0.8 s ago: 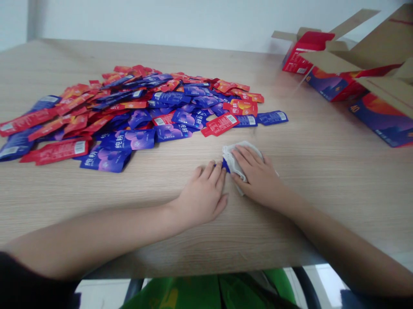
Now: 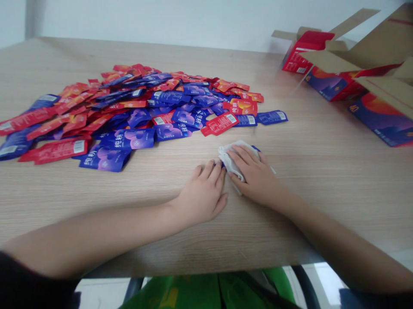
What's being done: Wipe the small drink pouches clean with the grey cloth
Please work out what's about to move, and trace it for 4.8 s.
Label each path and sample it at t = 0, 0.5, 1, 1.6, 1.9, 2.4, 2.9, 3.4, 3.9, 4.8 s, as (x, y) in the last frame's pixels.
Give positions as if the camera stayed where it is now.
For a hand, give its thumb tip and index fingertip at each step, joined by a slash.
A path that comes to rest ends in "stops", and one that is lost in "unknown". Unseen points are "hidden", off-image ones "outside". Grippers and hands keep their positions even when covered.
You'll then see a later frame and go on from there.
grey cloth: (238, 159) (252, 155) (254, 154) (235, 159) (250, 154) (240, 157) (235, 158) (237, 157) (236, 158) (245, 156)
right hand: (233, 171)/(230, 151) (238, 166)/(239, 147) (241, 163)/(243, 145) (230, 173)/(227, 153) (238, 163)/(239, 146) (230, 167)/(230, 149) (229, 170)/(226, 152) (231, 169)/(228, 151) (231, 169)/(228, 151) (237, 167)/(235, 149)

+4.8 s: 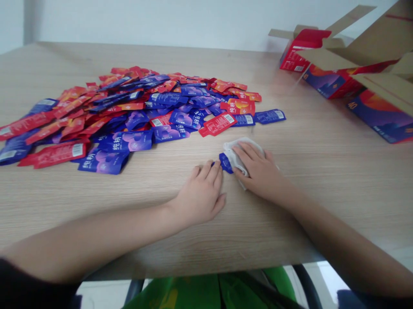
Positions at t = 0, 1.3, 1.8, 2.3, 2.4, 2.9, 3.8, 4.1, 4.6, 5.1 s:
grey cloth: (243, 155) (234, 159) (238, 157) (242, 156) (253, 153) (254, 151) (254, 152) (237, 157) (239, 156) (251, 150)
right hand: (235, 167)/(233, 148) (228, 172)/(225, 153) (231, 170)/(230, 150) (233, 167)/(233, 149) (239, 161)/(242, 144) (241, 158)/(244, 142) (240, 162)/(244, 143) (230, 171)/(230, 151) (233, 170)/(232, 150) (251, 163)/(246, 141)

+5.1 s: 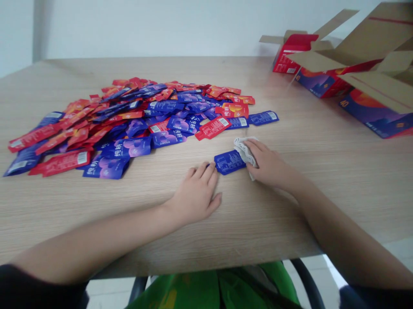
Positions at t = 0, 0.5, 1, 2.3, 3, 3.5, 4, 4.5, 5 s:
grey cloth: (246, 151) (253, 143) (260, 138) (250, 147) stops
left hand: (221, 194)/(218, 172) (231, 166)/(221, 152) (222, 165)/(228, 161) (251, 194)/(246, 173) (247, 185)/(247, 170) (243, 185)/(240, 172) (245, 184)/(243, 166) (243, 181)/(242, 167) (243, 181)/(245, 166)
right hand: (247, 163)/(240, 142) (257, 148)/(248, 139) (265, 144)/(259, 141) (256, 153)/(250, 146) (254, 155)/(248, 147) stops

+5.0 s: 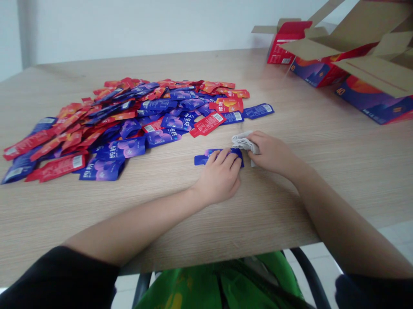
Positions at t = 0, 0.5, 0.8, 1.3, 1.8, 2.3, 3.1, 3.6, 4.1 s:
grey cloth: (245, 143) (245, 144) (245, 143) (249, 138) (227, 150) (241, 145) stops
blue drink pouch: (220, 158) (220, 158) (220, 158) (224, 157) (224, 159) (228, 156) stops
left hand: (239, 176)/(241, 161) (240, 177)/(241, 159) (242, 184)/(242, 159) (214, 179)/(205, 161) (220, 180)/(217, 166) stops
right hand: (249, 151)/(242, 144) (249, 151)/(242, 143) (250, 151)/(242, 143) (252, 142)/(247, 135) (226, 161)/(218, 150) (229, 158)/(227, 142) (233, 155)/(234, 140) (232, 159)/(232, 142) (232, 159)/(231, 143)

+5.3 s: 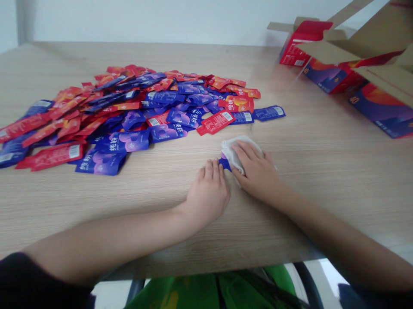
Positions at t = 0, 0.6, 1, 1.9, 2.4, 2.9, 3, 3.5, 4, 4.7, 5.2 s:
grey cloth: (241, 154) (251, 151) (253, 151) (258, 149) (256, 150) (250, 150) (236, 156) (231, 158) (234, 158) (254, 151) (254, 150)
right hand: (234, 165)/(233, 147) (236, 162)/(238, 145) (240, 159)/(242, 142) (243, 158)/(246, 141) (242, 158)/(244, 142) (235, 162)/(237, 145) (228, 170)/(226, 152) (227, 172)/(223, 153) (229, 172)/(226, 152) (242, 160)/(245, 142) (243, 158)/(245, 141)

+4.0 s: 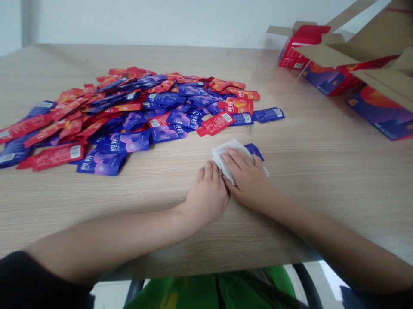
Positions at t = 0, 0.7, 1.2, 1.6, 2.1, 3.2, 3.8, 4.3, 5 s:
grey cloth: (234, 159) (254, 152) (254, 152) (252, 152) (253, 152) (248, 152) (231, 158) (237, 156) (246, 153)
right hand: (228, 173)/(226, 153) (241, 161)/(245, 143) (242, 159)/(245, 142) (241, 160)/(242, 144) (241, 161)/(243, 144) (236, 164)/(236, 147) (226, 172)/(223, 153) (232, 169)/(230, 150) (234, 165)/(234, 148)

